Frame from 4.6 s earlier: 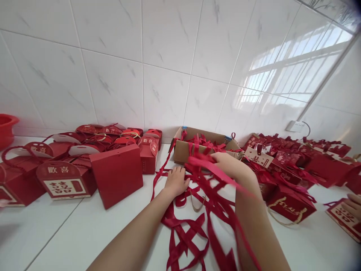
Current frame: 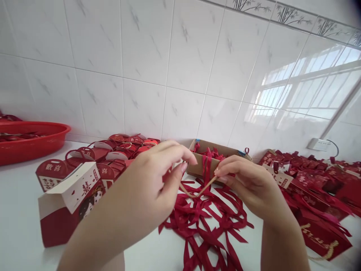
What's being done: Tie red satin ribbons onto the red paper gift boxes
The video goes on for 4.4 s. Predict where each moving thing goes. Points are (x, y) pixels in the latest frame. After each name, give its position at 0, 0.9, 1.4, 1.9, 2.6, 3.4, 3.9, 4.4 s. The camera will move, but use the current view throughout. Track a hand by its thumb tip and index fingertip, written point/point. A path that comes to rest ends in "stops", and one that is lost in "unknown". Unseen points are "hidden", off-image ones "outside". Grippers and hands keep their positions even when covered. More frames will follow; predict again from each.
gold strap handle: (197, 195) (234, 256) (219, 242) (220, 237) (217, 239) (200, 212) (186, 188) (203, 171)
plain red gift box: (143, 176) (143, 176) (143, 176) (143, 176) (143, 176) (144, 180) (183, 163) (211, 163)
left hand: (185, 168)/(193, 169) (237, 195)/(247, 199) (227, 183)/(234, 193) (231, 183)/(238, 191) (233, 187)/(234, 195) (141, 170)/(140, 159) (182, 142)/(178, 136) (205, 145)/(204, 142)
right hand: (223, 178)/(218, 180) (250, 208)/(253, 197) (238, 204)/(243, 192) (240, 197)/(250, 195) (237, 200)/(249, 196) (232, 197)/(238, 194) (213, 181)/(216, 178) (221, 158)/(223, 158)

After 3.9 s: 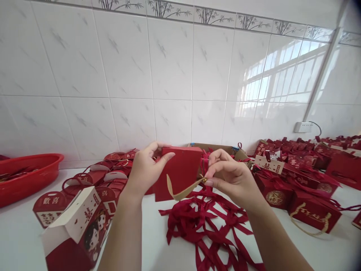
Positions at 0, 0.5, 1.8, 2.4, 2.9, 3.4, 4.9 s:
gold strap handle: (182, 194) (196, 175) (210, 153) (189, 157) (193, 184) (194, 191) (196, 190)
plain red gift box: (178, 172) (200, 168) (229, 164) (226, 170) (222, 180) stops
left hand: (174, 152)/(170, 147) (194, 152)/(192, 149) (204, 165)/(199, 148) (175, 155)/(170, 149) (198, 165)/(194, 153) (202, 170)/(209, 171) (204, 175)/(212, 177)
right hand: (205, 183)/(206, 181) (210, 160)/(212, 160) (231, 152)/(243, 153) (222, 166)/(236, 162) (211, 180)/(224, 177) (211, 181)/(222, 179) (209, 184)/(220, 181)

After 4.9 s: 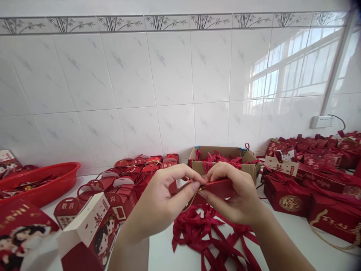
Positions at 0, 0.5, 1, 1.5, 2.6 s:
gold strap handle: (192, 197) (188, 196) (190, 189) (191, 176) (189, 168)
plain red gift box: (217, 188) (221, 185) (220, 174) (217, 189) (208, 189)
left hand: (199, 181)/(208, 184) (203, 198)/(218, 188) (204, 192)/(210, 166) (199, 177)/(201, 161) (198, 171)/(196, 155)
right hand: (206, 191)/(215, 188) (212, 187)/(224, 186) (215, 183)/(230, 186) (209, 181)/(226, 181) (205, 176)/(223, 173)

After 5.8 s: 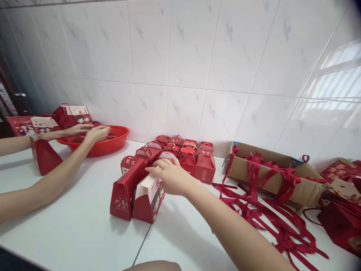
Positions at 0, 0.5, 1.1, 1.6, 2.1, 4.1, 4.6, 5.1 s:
open cardboard box: (270, 175) (270, 175) (270, 175) (270, 175) (270, 175) hidden (271, 175) (283, 177)
bunch of red satin ribbons: (262, 217) (262, 217) (262, 217) (262, 217) (262, 217) hidden (261, 205) (279, 223)
cream and red gift box with cartoon couple: (149, 196) (210, 188) (239, 207) (244, 211) (242, 208) (251, 224) (249, 218) (230, 199)
right hand: (163, 179)/(148, 171) (220, 194)/(216, 187) (245, 223)/(247, 214) (250, 221)/(252, 214) (257, 223)/(248, 212) unknown

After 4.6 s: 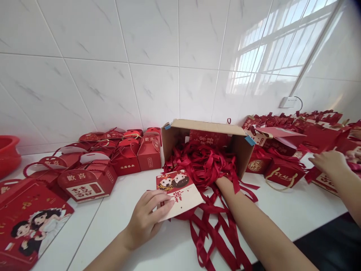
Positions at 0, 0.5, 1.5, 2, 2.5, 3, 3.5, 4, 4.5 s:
bunch of red satin ribbons: (203, 172) (197, 186) (193, 190) (197, 188) (193, 202) (201, 195) (206, 198) stops
cream and red gift box with cartoon couple: (178, 193) (159, 185) (139, 186) (138, 186) stops
small gold fastener: hidden hidden hidden hidden hidden hidden (171, 167) (181, 185) (194, 188)
left hand: (164, 208)/(176, 205) (147, 194)/(157, 192) (133, 194)/(140, 194) (130, 193)/(138, 191) stops
right hand: (309, 136)/(307, 133) (233, 156)/(230, 154) (191, 169)/(189, 168) (224, 166)/(221, 165) (178, 179)/(174, 174) (210, 187)/(210, 187) (170, 170)/(168, 166) (184, 178)/(187, 177) (199, 191)/(198, 195)

